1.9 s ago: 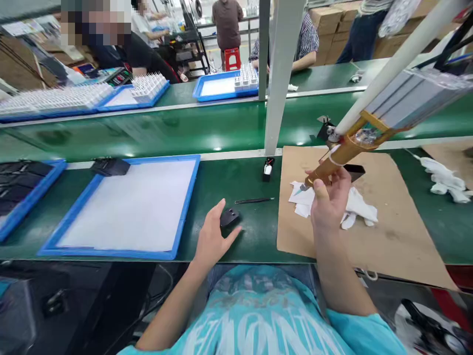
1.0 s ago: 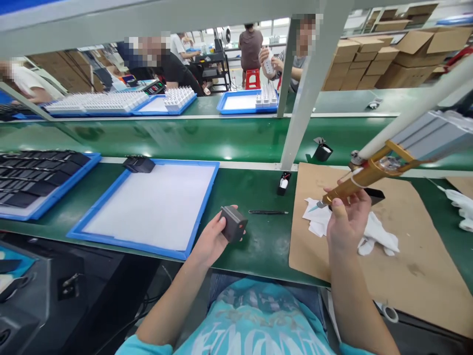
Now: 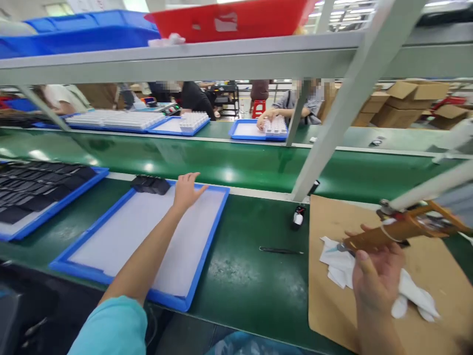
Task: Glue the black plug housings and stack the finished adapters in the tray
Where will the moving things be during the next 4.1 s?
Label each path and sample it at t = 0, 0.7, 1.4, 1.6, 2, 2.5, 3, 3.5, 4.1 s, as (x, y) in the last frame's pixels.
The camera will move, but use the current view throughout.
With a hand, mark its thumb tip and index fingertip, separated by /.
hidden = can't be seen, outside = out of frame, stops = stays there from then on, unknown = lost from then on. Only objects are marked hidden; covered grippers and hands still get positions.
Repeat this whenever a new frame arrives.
black plug adapter: (314, 186) (296, 174) (287, 272) (257, 300) (252, 305) (250, 305) (250, 305) (255, 303) (263, 309)
gold glue dispenser: (410, 226) (389, 226) (397, 227) (404, 224) (417, 245) (405, 257) (393, 266) (386, 269) (391, 271)
left hand: (205, 185)/(198, 174) (293, 186)/(285, 165) (249, 275)/(266, 239) (242, 311)/(255, 263) (250, 305)/(256, 272) (248, 302)/(250, 273) (252, 307)/(251, 257) (260, 295)/(250, 280) (268, 299)/(254, 283)
right hand: (355, 249)/(380, 234) (356, 255)/(370, 233) (358, 259)/(373, 239) (357, 261)/(373, 241) (352, 262)/(368, 244) (338, 271)/(349, 242) (315, 284)/(321, 248) (326, 295)/(311, 250) (339, 299)/(318, 261)

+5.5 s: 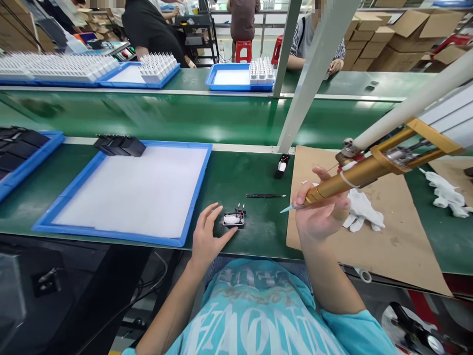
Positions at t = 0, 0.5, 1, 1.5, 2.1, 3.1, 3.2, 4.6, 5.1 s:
black plug adapter: (234, 219) (234, 218) (235, 215) (236, 215) (235, 218) (238, 219) (236, 219) (217, 206) (139, 141)
left hand: (231, 226)/(222, 206) (225, 228)/(231, 220) (244, 217)/(247, 194) (238, 216)/(251, 206) (242, 220)/(247, 208) (231, 204)/(239, 202) (231, 202)/(241, 202) (221, 207)/(217, 192) (151, 143)/(142, 135)

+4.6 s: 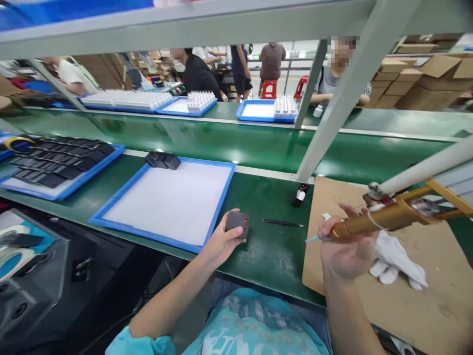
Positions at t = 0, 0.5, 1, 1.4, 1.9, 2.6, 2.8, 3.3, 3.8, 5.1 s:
black plug adapter: (236, 225) (179, 159) (177, 162) stops
black plug adapter: (357, 169) (357, 169) (357, 169) (299, 141) (253, 237) (248, 254) (246, 255) (246, 250) (250, 252) (256, 251)
gold glue dispenser: (403, 212) (396, 212) (383, 217) (389, 212) (381, 214) (368, 207) (362, 206) (355, 214) (370, 215) (366, 217)
left hand: (241, 227)/(237, 211) (187, 161)/(182, 154) (238, 156)/(231, 140) (292, 160)/(283, 142) (236, 246)/(250, 224) (234, 235)/(239, 229) (251, 256)/(248, 233) (255, 252)/(252, 235) (257, 254)/(256, 237) (260, 254)/(261, 236)
right hand: (368, 237)/(364, 210) (363, 234)/(361, 210) (365, 239)/(356, 213) (364, 235)/(356, 211) (361, 238)/(352, 216) (335, 234)/(331, 216) (326, 232)/(322, 212) (322, 239)/(304, 204) (327, 241)/(308, 212) (327, 242)/(305, 207)

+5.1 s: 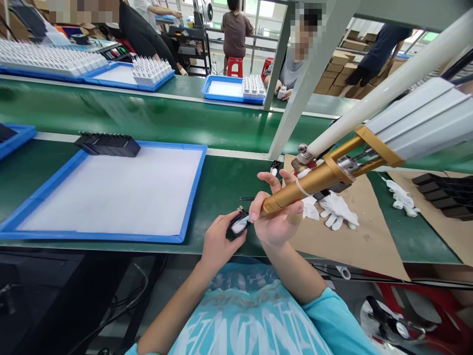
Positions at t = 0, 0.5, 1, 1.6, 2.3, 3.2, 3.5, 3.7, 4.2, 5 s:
black plug adapter: (238, 226) (241, 223) (224, 220) (233, 219) stops
gold glue dispenser: (333, 173) (332, 171) (337, 164) (341, 168) (345, 168) stops
left hand: (241, 229)/(241, 213) (247, 226)/(245, 211) (231, 223)/(228, 205) (229, 221)/(238, 206) (233, 218)/(239, 210) (236, 219)/(235, 213) (239, 225)/(241, 204) (240, 223)/(235, 194) (234, 216)/(236, 208) (236, 217)/(233, 214)
right hand: (303, 199)/(282, 174) (303, 201)/(279, 179) (314, 193)/(292, 173) (321, 191)/(302, 182) (322, 192)/(306, 179) (323, 193)/(310, 179) (324, 193)/(311, 177) (324, 192)/(313, 176) (323, 192)/(312, 176) (328, 192)/(312, 177)

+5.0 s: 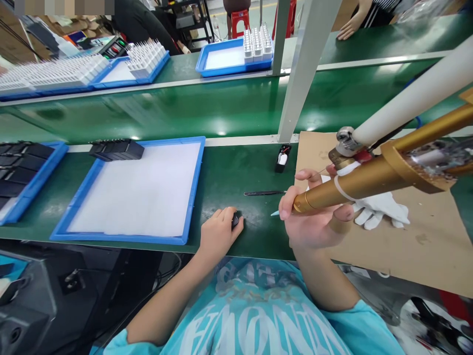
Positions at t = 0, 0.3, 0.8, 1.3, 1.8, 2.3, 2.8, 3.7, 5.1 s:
black plug adapter: (234, 220) (236, 218) (230, 218) (227, 219) (227, 222) (232, 224) (233, 237) (240, 220) (245, 224)
gold glue dispenser: (395, 166) (400, 169) (399, 170) (398, 171) (394, 168) (397, 168) (397, 164) (436, 69) (436, 69)
left hand: (239, 216)/(236, 213) (240, 215)/(237, 212) (232, 227)/(225, 198) (232, 220)/(235, 210) (235, 222)/(236, 219) (242, 222)/(239, 214) (218, 237)/(231, 225) (218, 204)/(235, 204) (227, 210)/(241, 206)
right hand: (353, 206)/(327, 177) (354, 207)/(325, 178) (347, 204)/(329, 177) (347, 206)/(328, 175) (347, 206)/(330, 175) (347, 206)/(325, 177) (342, 200)/(330, 171) (284, 221)/(299, 182) (255, 213)/(242, 218)

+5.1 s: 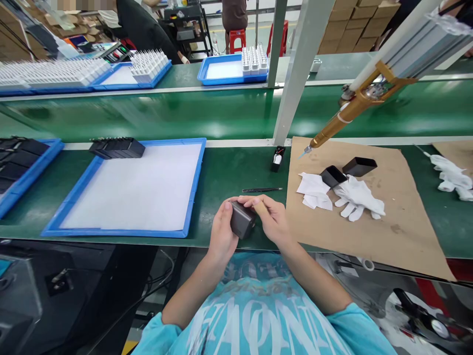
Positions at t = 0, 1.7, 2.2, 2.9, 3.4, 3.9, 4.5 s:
black plug adapter: (242, 220) (142, 147) stops
black tweezers: (262, 189) (262, 189) (262, 189) (262, 189) (262, 189) (262, 189) (252, 181)
white work glove: (358, 197) (358, 197) (358, 197) (358, 197) (358, 197) (358, 197) (347, 192)
left hand: (228, 200)/(240, 199) (168, 161)/(164, 162) (254, 209)/(265, 215) (251, 236)/(287, 232) (260, 232)/(264, 227) (243, 194)/(243, 201) (240, 186)/(243, 185)
right hand: (254, 201)/(241, 207) (267, 199)/(262, 196) (243, 212)/(233, 199) (287, 192)/(277, 176) (323, 179)/(312, 176) (315, 192)/(313, 189) (355, 185)/(348, 181)

